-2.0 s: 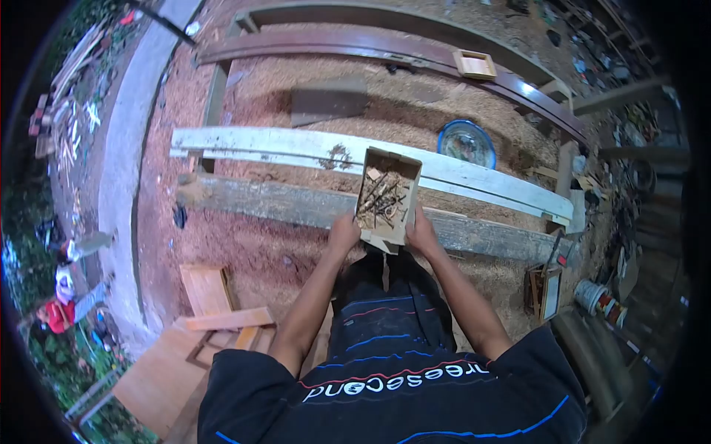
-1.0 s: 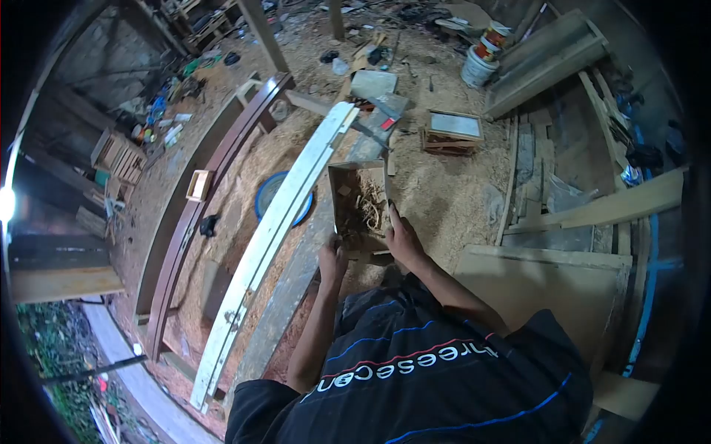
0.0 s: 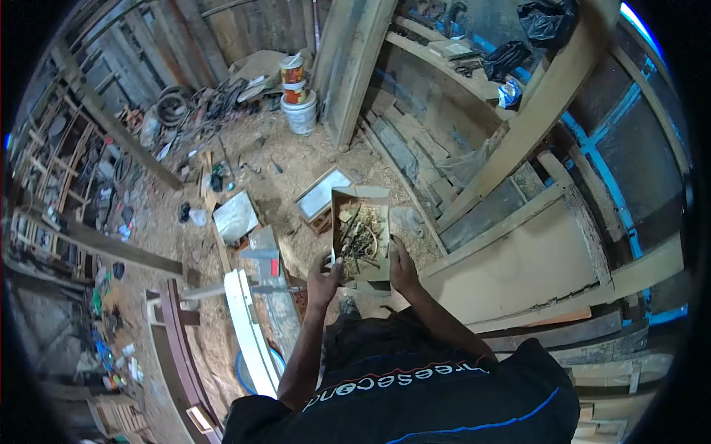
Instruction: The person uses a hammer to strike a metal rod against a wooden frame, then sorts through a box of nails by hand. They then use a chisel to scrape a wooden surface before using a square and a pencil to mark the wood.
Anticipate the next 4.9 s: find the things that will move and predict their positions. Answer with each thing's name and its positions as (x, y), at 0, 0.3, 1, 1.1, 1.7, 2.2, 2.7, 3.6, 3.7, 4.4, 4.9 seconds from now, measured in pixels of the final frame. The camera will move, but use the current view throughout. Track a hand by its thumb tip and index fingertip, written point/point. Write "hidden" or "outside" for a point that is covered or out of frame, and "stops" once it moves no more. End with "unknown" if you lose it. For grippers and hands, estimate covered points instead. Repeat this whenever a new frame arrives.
cardboard box of nails: (361, 235) (380, 198) (415, 113) (423, 102) (437, 44) (443, 38) stops
left hand: (340, 260)/(332, 253) (353, 211)/(349, 207) (392, 116)/(389, 118) (401, 103)/(399, 105) (416, 39)/(416, 45) (427, 33)/(427, 38) (436, 34)/(433, 36) (393, 69)/(393, 69) (386, 82)/(385, 82) (370, 115)/(365, 117) (351, 139)/(343, 144)
right hand: (391, 249)/(395, 233) (407, 217)/(412, 207) (433, 130)/(437, 130) (441, 118)/(445, 118) (448, 54)/(454, 58) (451, 43)/(455, 48) (456, 42)/(458, 48) (406, 69)/(408, 69) (401, 75)/(403, 73) (384, 107)/(377, 103) (359, 130)/(351, 125)

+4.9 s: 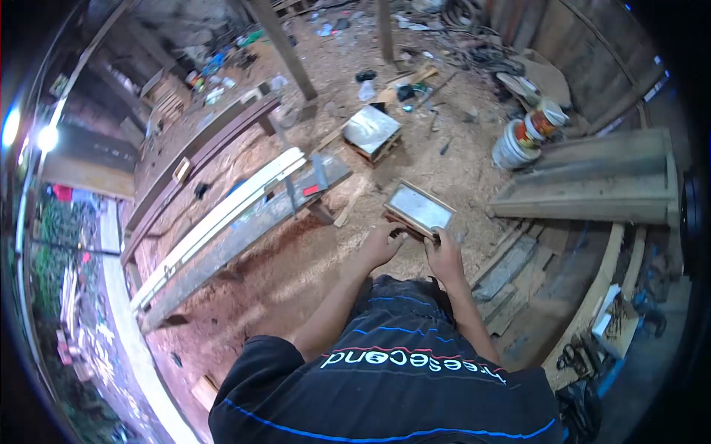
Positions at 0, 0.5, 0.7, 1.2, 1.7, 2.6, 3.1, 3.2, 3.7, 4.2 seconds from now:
small red-handled try square: (319, 183) (319, 183) (319, 183) (319, 183) (319, 183) (318, 180) (316, 180) (313, 179) (321, 172) (348, 165)
flat wide steel file: (291, 193) (291, 193) (291, 193) (291, 193) (291, 193) (292, 190) (290, 188) (289, 184) (292, 176) (338, 155)
left hand: (406, 235)/(403, 226) (322, 246)/(322, 238) (298, 246)/(297, 240) (280, 221)/(280, 219) (268, 181)/(269, 181) (292, 196)/(284, 194) (290, 196)/(285, 191) (289, 193)/(284, 187) (289, 183)/(287, 181) (330, 163)/(327, 161)
right hand: (429, 240)/(435, 228) (350, 237)/(354, 223) (320, 230)/(321, 218) (295, 204)/(292, 193) (297, 165)/(297, 157) (315, 180)/(326, 170) (313, 179)/(319, 170) (310, 178)/(316, 169) (317, 169)/(326, 160) (346, 163)/(359, 154)

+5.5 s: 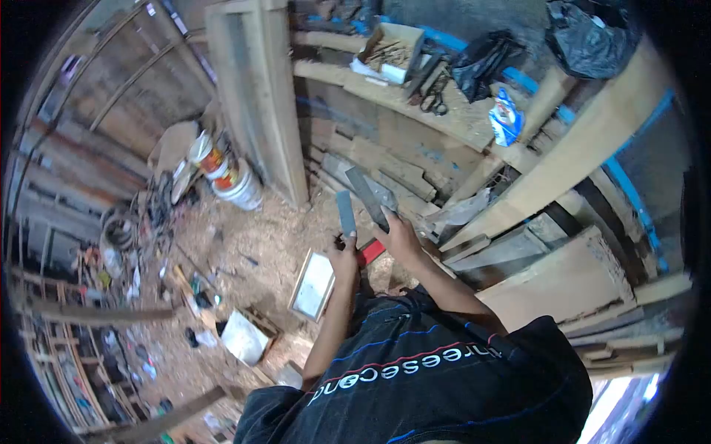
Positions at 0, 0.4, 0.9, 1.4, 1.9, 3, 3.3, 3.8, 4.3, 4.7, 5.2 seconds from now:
small red-handled try square: (378, 224) (422, 167) (428, 133) (436, 89) (435, 81) stops
flat wide steel file: (347, 215) (377, 155) (398, 108) (401, 74) (404, 64) (451, 74) (455, 72) (457, 71) (458, 72) (449, 77) (449, 77)
left hand: (351, 230)/(348, 228) (372, 172)/(372, 168) (390, 127)/(389, 123) (396, 91)/(395, 87) (399, 79)/(397, 75) (434, 87)/(435, 80) (433, 86)/(434, 81) (435, 92)/(438, 90) (435, 95)/(438, 95) (386, 102)/(389, 103) (341, 160)/(342, 163)
right hand: (376, 227)/(384, 208) (422, 161)/(433, 150) (429, 126)/(436, 122) (437, 83)/(443, 91) (436, 75)/(443, 86) (450, 75)/(451, 83) (453, 71)/(461, 77) (452, 74)/(462, 77) (453, 78)/(462, 79) (429, 86)/(435, 89) (354, 162)/(353, 158)

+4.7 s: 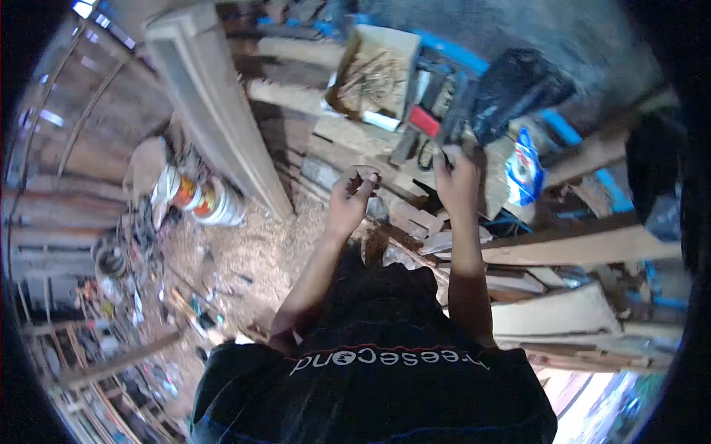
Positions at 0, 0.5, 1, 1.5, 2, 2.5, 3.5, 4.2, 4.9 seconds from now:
left hand: (373, 178)/(376, 174) (321, 240)/(323, 241) (267, 241)/(271, 241) (216, 260)/(218, 260) (208, 288)/(210, 288) (180, 286)/(184, 287) (175, 307)/(178, 308) (188, 322)/(191, 322) (238, 294)/(239, 298)
right hand: (434, 152)/(441, 152) (337, 241)/(336, 231) (282, 235)/(279, 228) (223, 246)/(221, 240) (199, 271)/(199, 268) (171, 269)/(172, 267) (169, 293)/(169, 290) (180, 305)/(178, 303) (232, 285)/(221, 280)

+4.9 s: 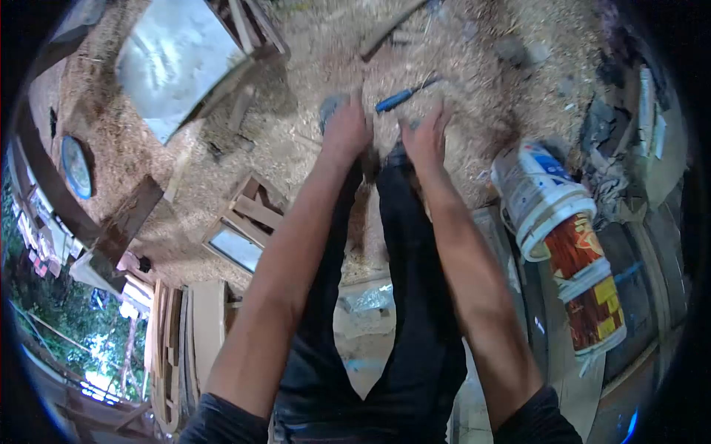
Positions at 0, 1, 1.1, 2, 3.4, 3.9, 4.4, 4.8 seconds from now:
blue-handled narrow chisel: (402, 97) (422, 72) (424, 70) (440, 108) outside outside outside outside
long steel try square: (435, 9) (435, 9) (435, 9) (449, 56) hidden hidden outside outside
left hand: (368, 112)/(357, 95) (408, 47)/(412, 33) (409, 49)/(413, 37) (389, 106)/(393, 90) outside outside outside outside
right hand: (404, 114)/(444, 94) (414, 69)/(427, 72) (419, 67)/(431, 71) (426, 109)/(441, 112) outside outside outside outside

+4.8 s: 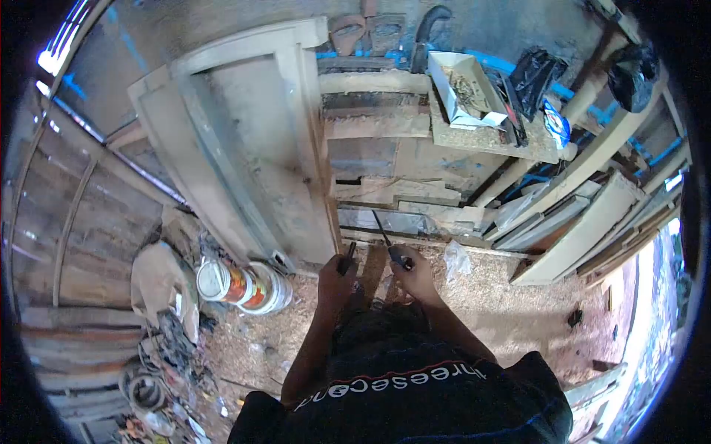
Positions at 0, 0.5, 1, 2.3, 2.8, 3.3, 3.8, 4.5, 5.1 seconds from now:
blue-handled narrow chisel: (391, 248) (405, 209) (498, 162) (554, 100) (554, 100) (554, 100) (554, 100) hidden hidden
long steel try square: (349, 254) (371, 203) (427, 203) (520, 137) (542, 126) (543, 103) (539, 102) (529, 81) (444, 20)
left hand: (357, 262)/(351, 263) (373, 216)/(364, 221) (421, 217)/(412, 220) (509, 131)/(512, 150) (541, 163)/(533, 141) (543, 153)/(542, 134) (532, 127)/(535, 108) (504, 91)/(499, 87) (433, 31)/(426, 28)
right hand: (392, 261)/(395, 245) (405, 233)/(411, 222) (493, 183)/(500, 174) (541, 158)/(546, 137) (553, 134)/(541, 133) (555, 134)/(549, 131) (557, 130)/(553, 123) (545, 100)/(547, 84) (470, 17)/(466, 7)

